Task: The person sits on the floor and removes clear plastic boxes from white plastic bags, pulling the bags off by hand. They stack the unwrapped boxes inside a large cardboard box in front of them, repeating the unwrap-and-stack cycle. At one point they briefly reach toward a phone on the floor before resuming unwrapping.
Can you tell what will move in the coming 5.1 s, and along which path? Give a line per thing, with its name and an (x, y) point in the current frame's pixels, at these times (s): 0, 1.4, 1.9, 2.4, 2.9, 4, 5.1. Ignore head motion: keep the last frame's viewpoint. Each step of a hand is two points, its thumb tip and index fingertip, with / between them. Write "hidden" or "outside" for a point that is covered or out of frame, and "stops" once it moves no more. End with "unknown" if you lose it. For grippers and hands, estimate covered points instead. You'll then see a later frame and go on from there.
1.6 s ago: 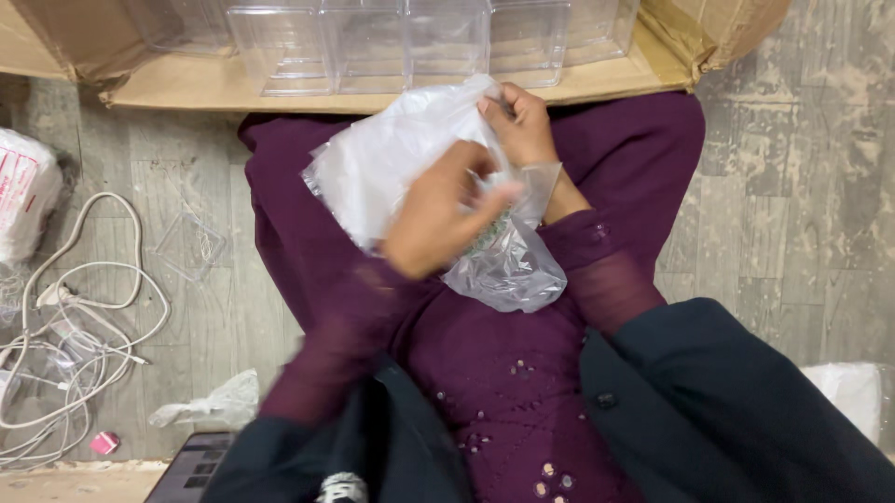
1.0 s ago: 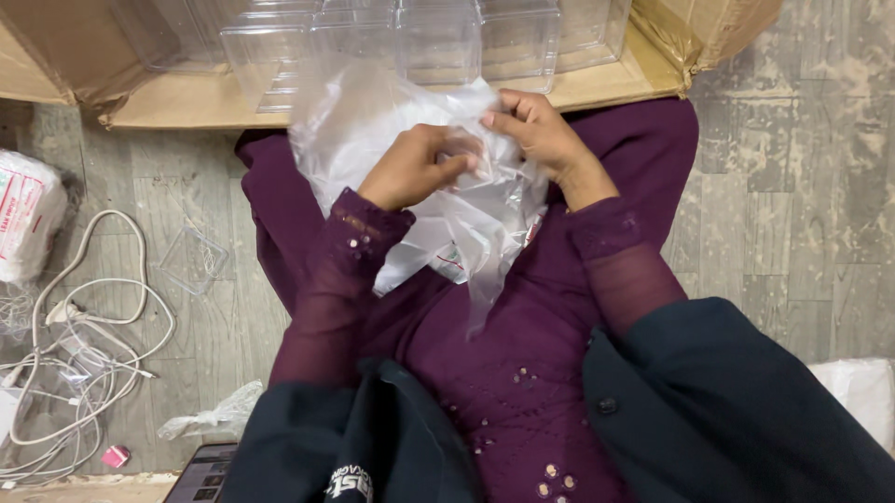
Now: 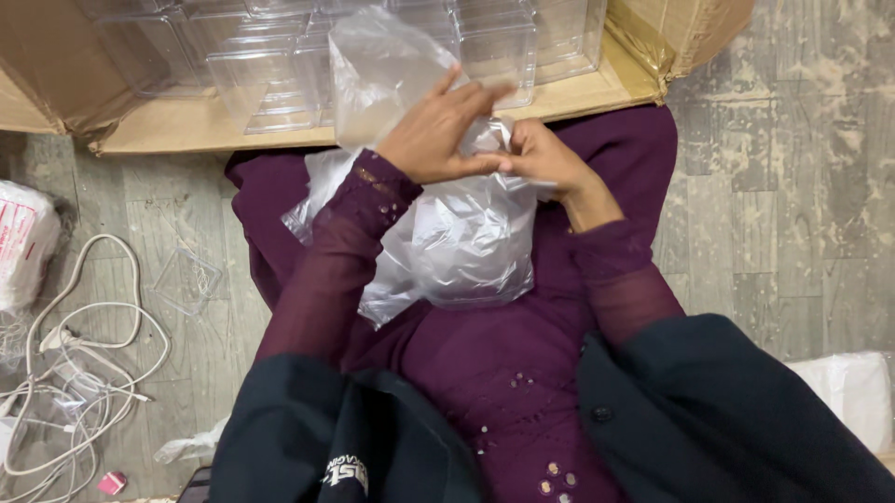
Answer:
bunch of white plastic bags: (399, 119) (407, 216) (463, 192) (472, 211) (485, 199) (290, 216) (366, 176)
thin translucent plastic bag: (475, 238) (487, 238) (533, 93) (530, 110) (575, 91) (352, 150) (445, 105)
clear plastic box: (498, 67) (498, 67) (498, 67) (498, 67) (498, 67) (498, 67) (516, 69)
left hand: (510, 163)/(511, 81) (449, 119)/(457, 141) (445, 65)/(459, 25) (460, 88)/(465, 29) (468, 64)/(470, 30) (310, 149)/(301, 151) (489, 119)/(481, 87)
right hand: (487, 162)/(483, 159) (539, 129)/(530, 158) (531, 29)/(529, 4) (544, 51)/(538, 16) (567, 42)/(565, 6) (556, 78)/(563, 32) (555, 77)/(567, 24)

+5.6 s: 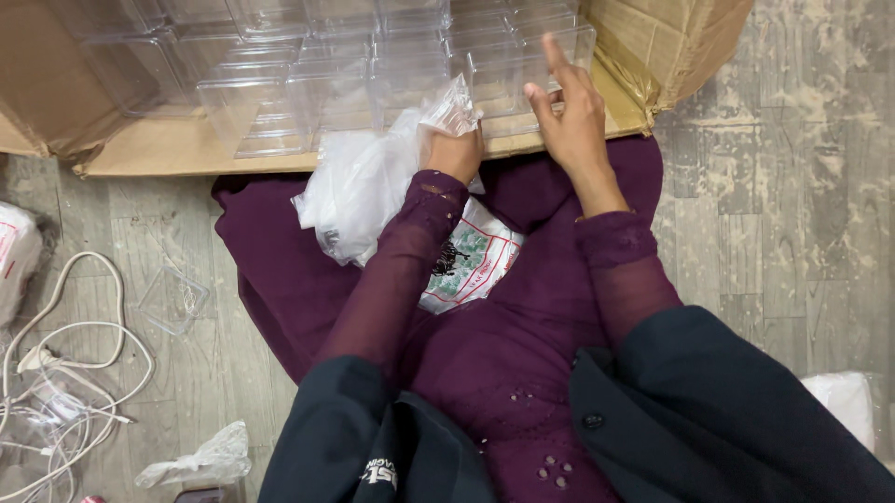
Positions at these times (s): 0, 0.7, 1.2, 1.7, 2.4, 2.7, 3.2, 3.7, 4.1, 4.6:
bunch of white plastic bags: (361, 189) (351, 168) (344, 167) (318, 164) (334, 179) (313, 170) (356, 164) (364, 187) (362, 177) (299, 174)
thin translucent plastic bag: (447, 112) (435, 69) (427, 72) (412, 113) (461, 189) (511, 201) (525, 138) (537, 166) (547, 219) (669, 225)
clear plastic box: (503, 95) (508, 95) (507, 91) (505, 93) (514, 94) (514, 94) (518, 94) (525, 152) (545, 213) (667, 226)
left hand: (477, 120)/(475, 118) (472, 90)/(470, 60) (483, 91)/(478, 58) (470, 131)/(474, 127) (436, 129)/(446, 124) (467, 170)/(466, 169) (471, 73)/(474, 45) (484, 129)/(483, 116) (499, 127)/(494, 114) (377, 128)/(377, 126)
right hand: (532, 89)/(548, 39) (526, 84)/(543, 35) (535, 67)/(545, 28) (508, 73)/(506, 44) (503, 174)/(505, 138) (587, 147)/(577, 177) (570, 65)/(554, 40) (568, 125)/(568, 112) (600, 161)/(569, 157) (716, 185)/(696, 196)

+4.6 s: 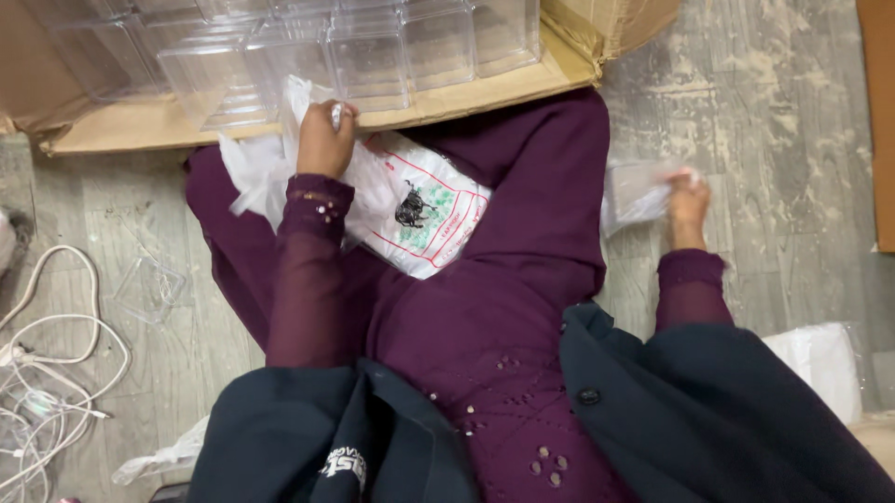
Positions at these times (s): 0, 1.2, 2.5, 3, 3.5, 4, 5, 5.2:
bunch of white plastic bags: (273, 161) (329, 226) (342, 223) (369, 209) (394, 200) (435, 227) (444, 203) (438, 207)
thin translucent plastic bag: hidden hidden hidden (367, 122) (390, 101) (418, 120) (637, 202) (691, 68)
clear plastic box: (371, 75) (371, 75) (371, 75) (371, 75) (382, 75) (427, 120) (637, 202) (693, 61)
left hand: (347, 113)/(347, 112) (285, 96)/(319, 115) (319, 123)/(327, 140) (346, 99)/(333, 93) (340, 86)/(339, 47) (383, 125)/(372, 105) (413, 102)/(417, 73) (428, 116)/(434, 76)
right hand: (680, 152)/(663, 165) (461, 61)/(443, 60) (383, 124)/(386, 150) (431, 70)/(427, 70) (431, 52)/(411, 22) (459, 101)/(457, 105) (664, 155)/(667, 164) (708, 81)/(711, 72)

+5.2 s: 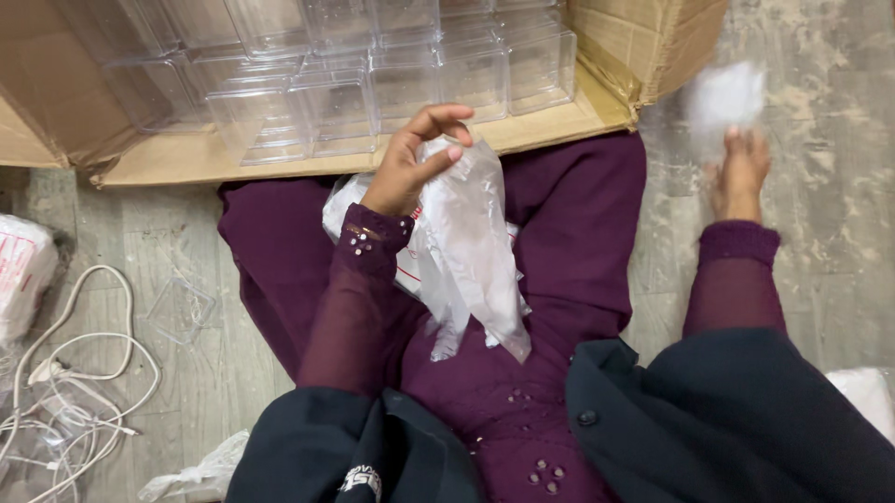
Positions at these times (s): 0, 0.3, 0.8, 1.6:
bunch of white plastic bags: (468, 245) (475, 276) (424, 214) (427, 220)
left hand: (462, 157)/(470, 118) (475, 201)/(511, 171) (415, 153)/(415, 132) (396, 146)/(399, 138)
right hand: (742, 118)/(745, 108) (530, 184)/(498, 116) (447, 156)/(440, 151) (458, 144)/(456, 128)

